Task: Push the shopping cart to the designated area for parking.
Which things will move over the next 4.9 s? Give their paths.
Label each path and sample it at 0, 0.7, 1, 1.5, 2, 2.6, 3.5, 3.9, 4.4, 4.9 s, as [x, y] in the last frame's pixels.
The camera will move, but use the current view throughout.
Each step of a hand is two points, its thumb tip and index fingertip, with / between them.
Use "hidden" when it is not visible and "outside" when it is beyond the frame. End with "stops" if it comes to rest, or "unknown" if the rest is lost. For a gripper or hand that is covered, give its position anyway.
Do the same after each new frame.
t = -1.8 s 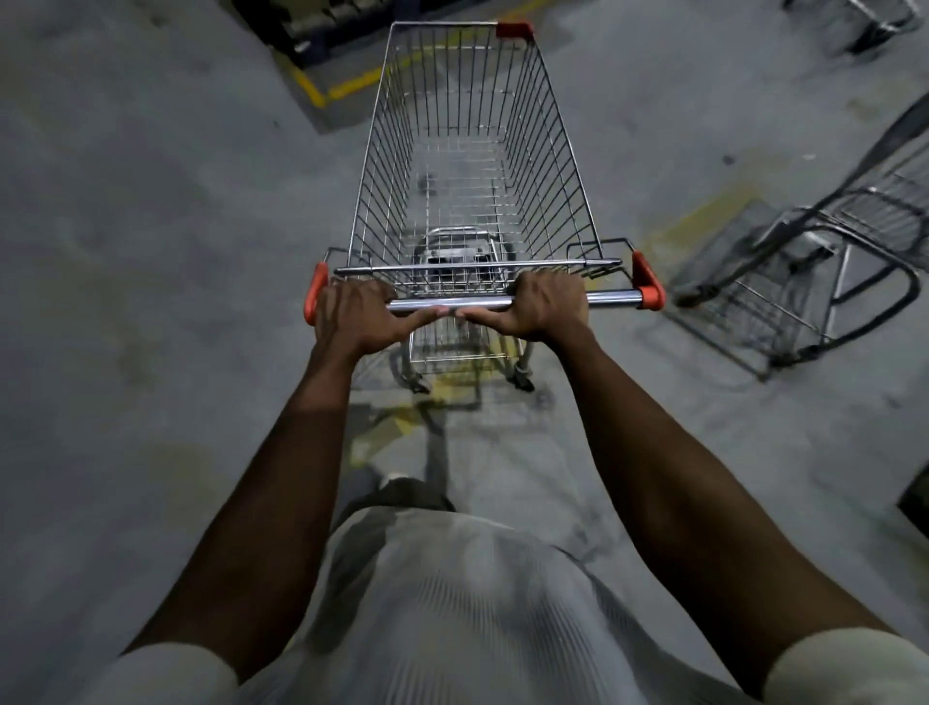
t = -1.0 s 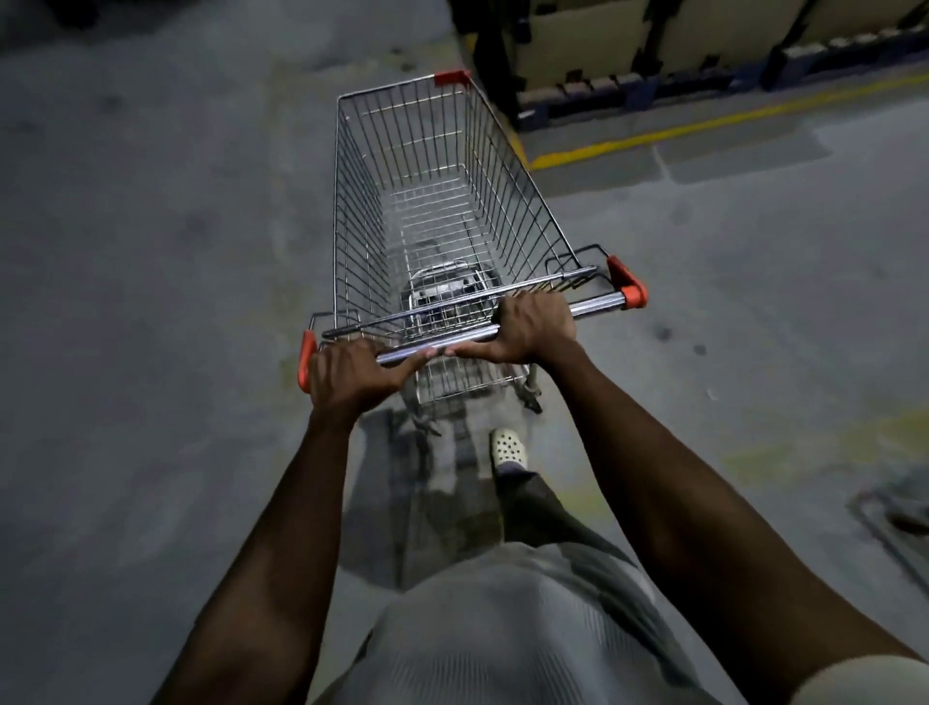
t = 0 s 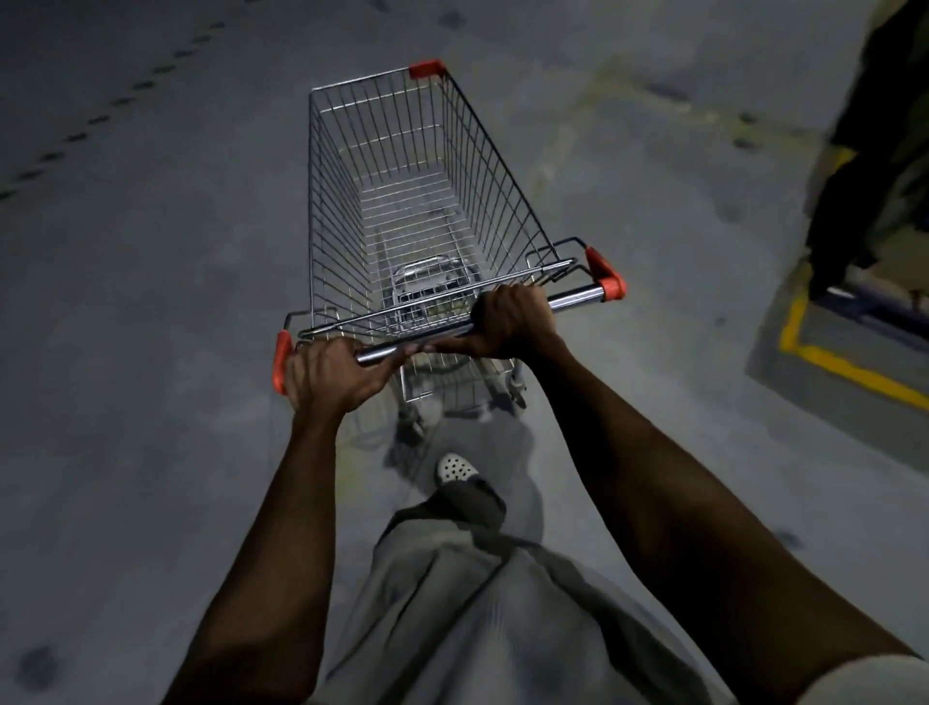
wire shopping cart with one red front corner: [421, 240] [323, 168] [277, 141] [190, 123] [103, 104] [4, 78] outside outside outside outside
left hand: [408, 347]/[362, 373] [303, 163]/[272, 203] [256, 103]/[231, 136] [164, 50]/[148, 99] [44, 11]/[35, 59] outside outside outside outside outside
right hand: [430, 346]/[504, 336] [321, 157]/[379, 148] [277, 105]/[323, 95] [165, 34]/[220, 48] [52, 6]/[109, 13] outside outside outside outside outside

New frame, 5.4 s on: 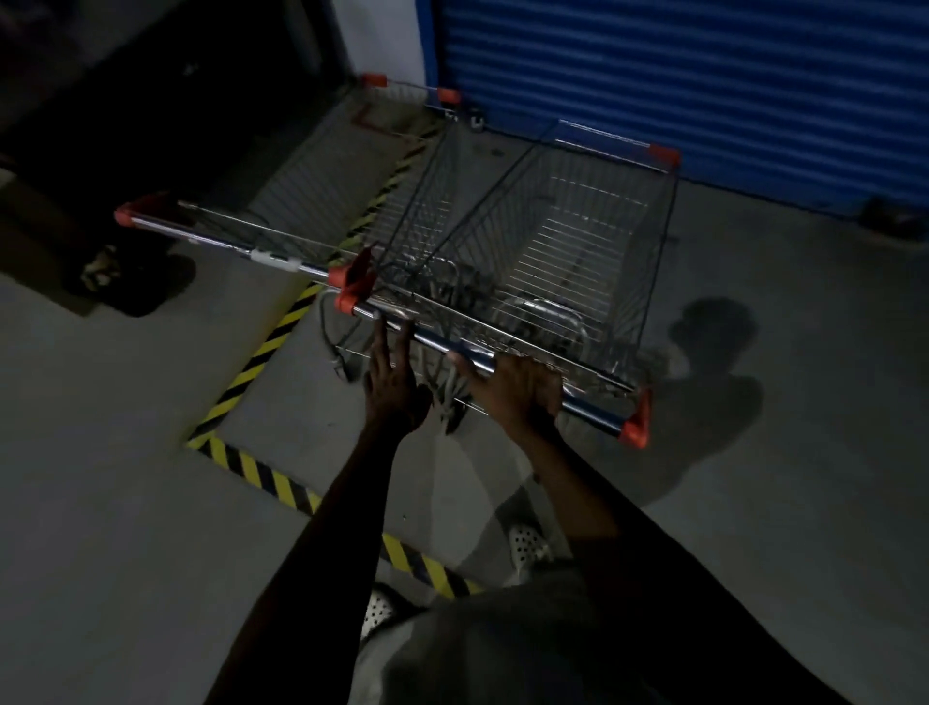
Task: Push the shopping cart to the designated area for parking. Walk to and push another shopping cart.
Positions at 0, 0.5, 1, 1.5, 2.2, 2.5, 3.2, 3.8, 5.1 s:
left hand: [421, 390]/[407, 321] [439, 426]/[396, 389] [407, 585]/[360, 582] outside outside outside unknown
right hand: [451, 356]/[496, 381] [448, 405]/[449, 362] [435, 536]/[418, 488] [297, 679]/[274, 628] outside outside unknown

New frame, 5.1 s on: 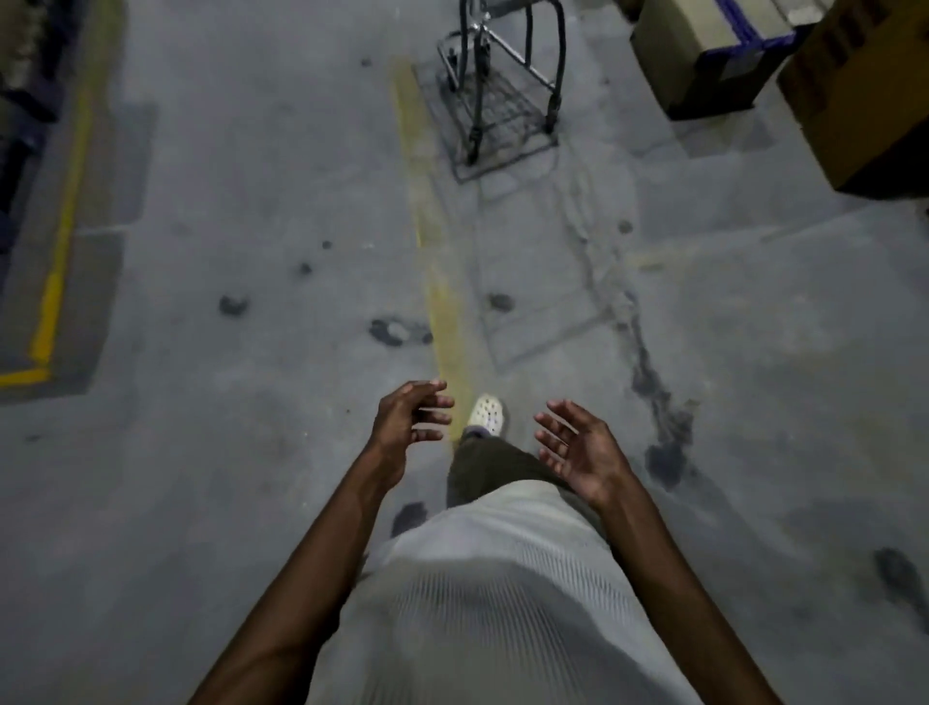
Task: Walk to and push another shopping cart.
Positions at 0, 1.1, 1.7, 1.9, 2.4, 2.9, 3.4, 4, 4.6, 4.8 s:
wire shopping cart with two red front corners: [505, 51] [505, 51] outside outside outside outside outside outside outside outside
left hand: [433, 387]/[445, 389] outside outside outside outside outside outside outside outside outside
right hand: [560, 406]/[546, 410] outside outside outside outside outside outside outside outside outside

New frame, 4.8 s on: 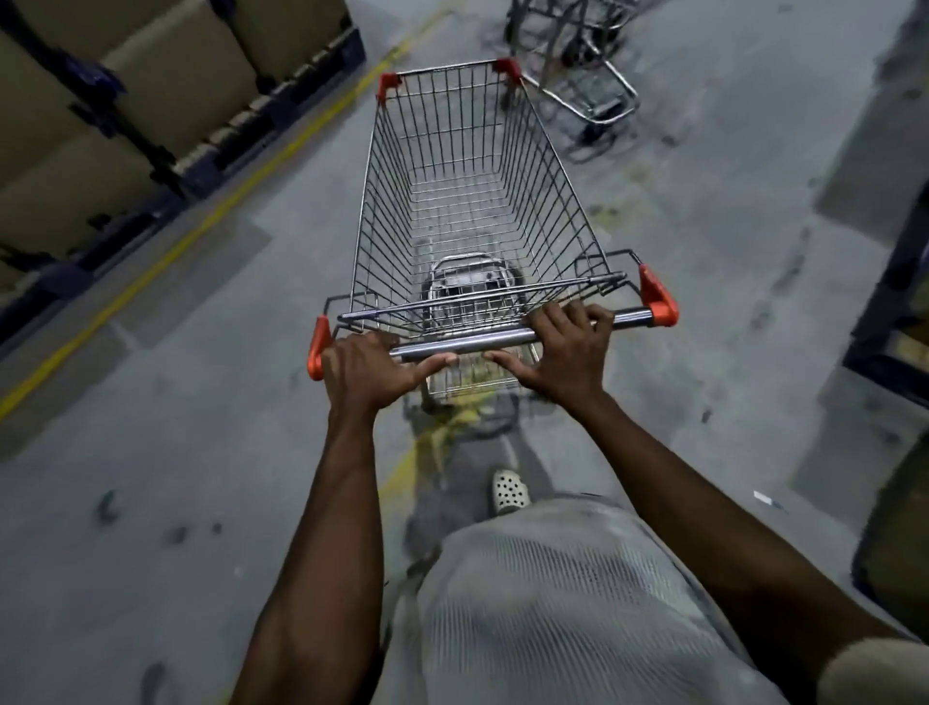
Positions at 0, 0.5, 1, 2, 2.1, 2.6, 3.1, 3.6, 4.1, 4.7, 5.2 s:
wire shopping cart with two red front corners: [467, 233] [296, 270] [122, 396] outside outside outside outside outside outside hidden hidden
left hand: [450, 352]/[391, 364] [337, 376]/[295, 404] [216, 488]/[196, 535] outside outside outside outside outside outside outside outside
right hand: [491, 345]/[535, 328] [373, 352]/[406, 317] [245, 448]/[271, 400] outside/[24, 677] outside outside outside outside outside outside outside

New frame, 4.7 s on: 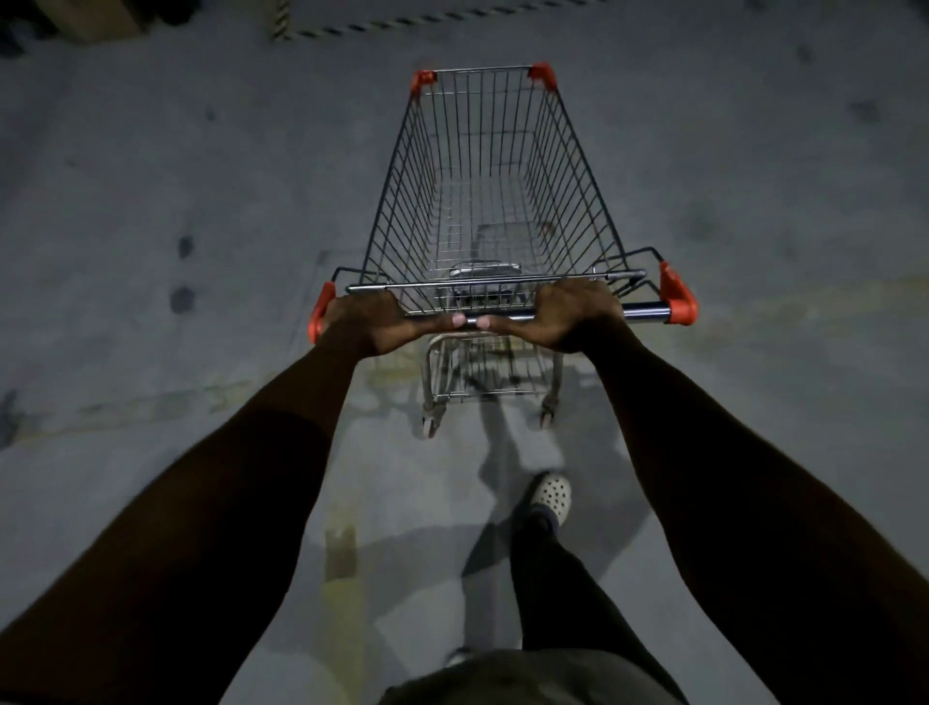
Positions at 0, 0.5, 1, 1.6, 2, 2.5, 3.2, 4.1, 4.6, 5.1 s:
wire shopping cart with two red front corners: [486, 225] [511, 38] outside outside outside outside outside outside outside outside
left hand: [462, 317]/[395, 343] [508, 108]/[449, 159] outside outside outside unknown
right hand: [483, 328]/[552, 336] [525, 121]/[579, 119] outside outside outside outside outside outside outside outside

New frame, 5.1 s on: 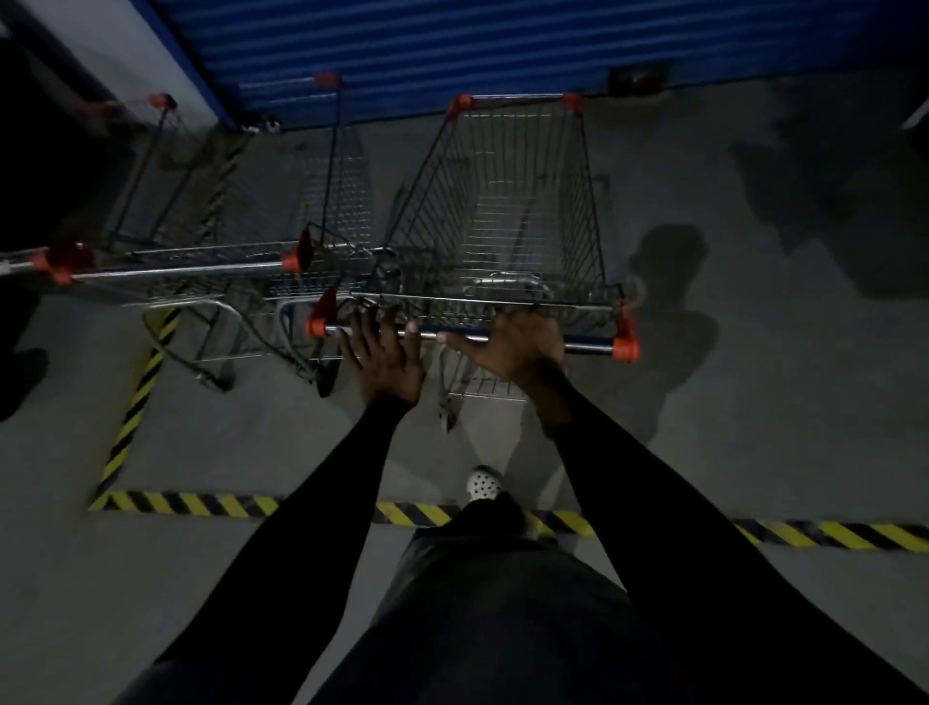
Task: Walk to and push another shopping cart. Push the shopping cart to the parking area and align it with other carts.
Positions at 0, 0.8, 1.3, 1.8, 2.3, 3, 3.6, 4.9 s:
wire shopping cart with two red front corners: [501, 247] [539, 155] [493, 279] [493, 279] [493, 279] hidden hidden hidden
left hand: [405, 326]/[379, 319] [458, 244]/[429, 238] [544, 358]/[510, 361] [680, 672]/[656, 685] outside outside unknown
right hand: [443, 342]/[505, 341] [494, 249]/[506, 236] [565, 372]/[533, 336] [664, 589]/[605, 585] outside outside unknown

